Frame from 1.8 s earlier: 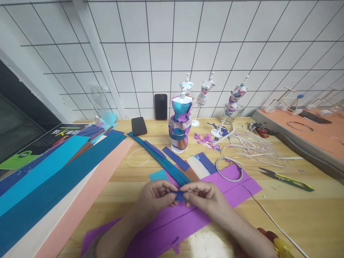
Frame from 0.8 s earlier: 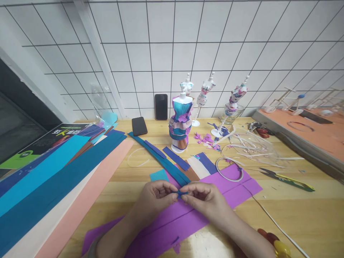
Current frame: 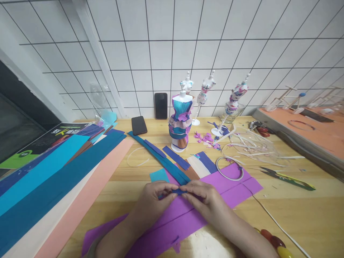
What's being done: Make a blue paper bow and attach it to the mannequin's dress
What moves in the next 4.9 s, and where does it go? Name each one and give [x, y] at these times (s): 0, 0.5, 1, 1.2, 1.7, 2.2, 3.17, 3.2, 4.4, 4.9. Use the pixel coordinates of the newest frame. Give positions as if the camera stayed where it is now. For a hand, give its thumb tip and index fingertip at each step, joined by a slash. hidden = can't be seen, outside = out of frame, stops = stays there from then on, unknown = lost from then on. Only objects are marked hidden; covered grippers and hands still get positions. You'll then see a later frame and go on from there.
left hand: [177, 194]/[179, 189] [176, 193]/[180, 192] [177, 196]/[179, 191] [179, 200]/[181, 194] [176, 197]/[180, 197] [177, 197]/[180, 194] [176, 198]/[181, 196] [176, 198]/[181, 196] [174, 193]/[178, 195] [177, 197]/[180, 193]
right hand: [183, 194]/[174, 190] [184, 194]/[175, 191] [185, 194]/[177, 194] [184, 197]/[176, 196] [184, 197]/[177, 196] [184, 195]/[179, 196] [184, 198]/[181, 199] [184, 198]/[181, 199] [184, 199]/[177, 187] [185, 195]/[179, 195]

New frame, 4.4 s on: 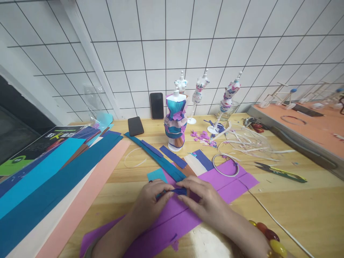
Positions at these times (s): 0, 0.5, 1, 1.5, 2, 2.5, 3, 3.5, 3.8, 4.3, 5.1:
right hand: [181, 197]/[174, 186] [182, 193]/[176, 194] [183, 193]/[175, 192] [181, 196]/[174, 198] [180, 198]/[172, 191] [182, 196]/[177, 199] [181, 196]/[176, 199] [181, 196]/[174, 193] stops

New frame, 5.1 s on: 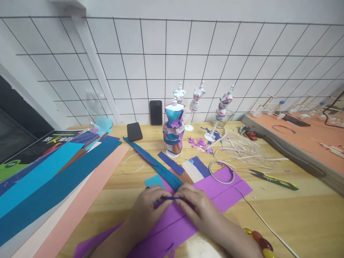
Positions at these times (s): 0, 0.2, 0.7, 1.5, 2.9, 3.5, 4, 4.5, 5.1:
left hand: [170, 201]/[173, 200] [168, 200]/[172, 203] [169, 203]/[172, 194] [168, 201]/[171, 202] [171, 202]/[173, 200] [172, 201]/[174, 207] [170, 202]/[173, 205] [173, 201]/[174, 206] [173, 197]/[169, 207]

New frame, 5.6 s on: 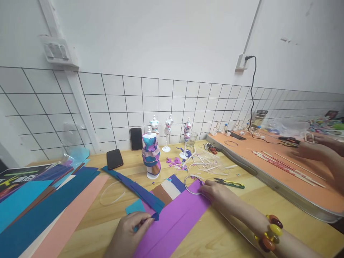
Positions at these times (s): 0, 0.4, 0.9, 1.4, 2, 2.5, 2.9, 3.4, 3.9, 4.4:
small folded dark blue paper bow: [154, 217] [155, 217] [155, 215] [147, 209] [150, 213] [151, 213] [152, 214] [149, 211] [136, 201] [125, 191]
thin roll of white tape: [194, 185] [200, 179] [190, 189] [159, 189] [167, 193] [176, 195] [180, 192] [183, 193] [187, 192] [193, 198]
left hand: [153, 218]/[154, 225] [153, 219]/[153, 228] [153, 215]/[152, 225] [146, 208]/[150, 211] [149, 212]/[148, 219] [150, 211]/[147, 220] [151, 211]/[149, 222] [149, 208]/[147, 221] [134, 208]/[135, 210] [122, 197]/[123, 200]
right hand: [204, 192]/[202, 198] [207, 188]/[203, 191] [193, 199]/[192, 203] [158, 207]/[156, 211] [161, 212]/[159, 202] [164, 203]/[159, 204] [168, 204]/[163, 203] [171, 203]/[165, 204] [173, 200]/[170, 199] [174, 209]/[171, 202]

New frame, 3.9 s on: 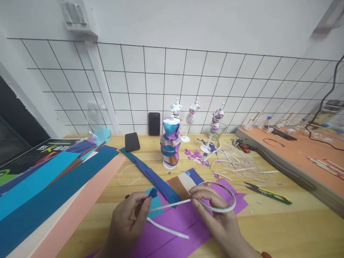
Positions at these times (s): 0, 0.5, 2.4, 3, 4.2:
small folded dark blue paper bow: [152, 193] [140, 179] [152, 206] [161, 219] [176, 224]
thin roll of white tape: [216, 197] [226, 209] hidden [214, 232] [208, 223]
left hand: [149, 200]/[150, 203] [138, 185]/[138, 187] [148, 212]/[154, 210] [154, 226]/[158, 218] [171, 226]/[174, 239]
right hand: [195, 202]/[193, 201] [197, 214]/[196, 207] unknown

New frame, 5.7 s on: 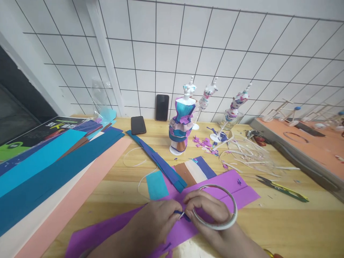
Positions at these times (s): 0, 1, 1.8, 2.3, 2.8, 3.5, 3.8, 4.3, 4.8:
small folded dark blue paper bow: [183, 214] [188, 222] [188, 221] [188, 220] [180, 199] [184, 204] stops
thin roll of white tape: [214, 207] [209, 196] [203, 194] [184, 195] [180, 190] [193, 196] [190, 193] [182, 189] [178, 189]
right hand: [191, 212]/[187, 217] [188, 207]/[187, 213] [186, 218]/[187, 219] [183, 218]/[177, 218] [181, 213]/[182, 218] [177, 219]/[182, 231] [179, 214]/[184, 229] [177, 223]/[183, 228] [183, 216]/[182, 223]

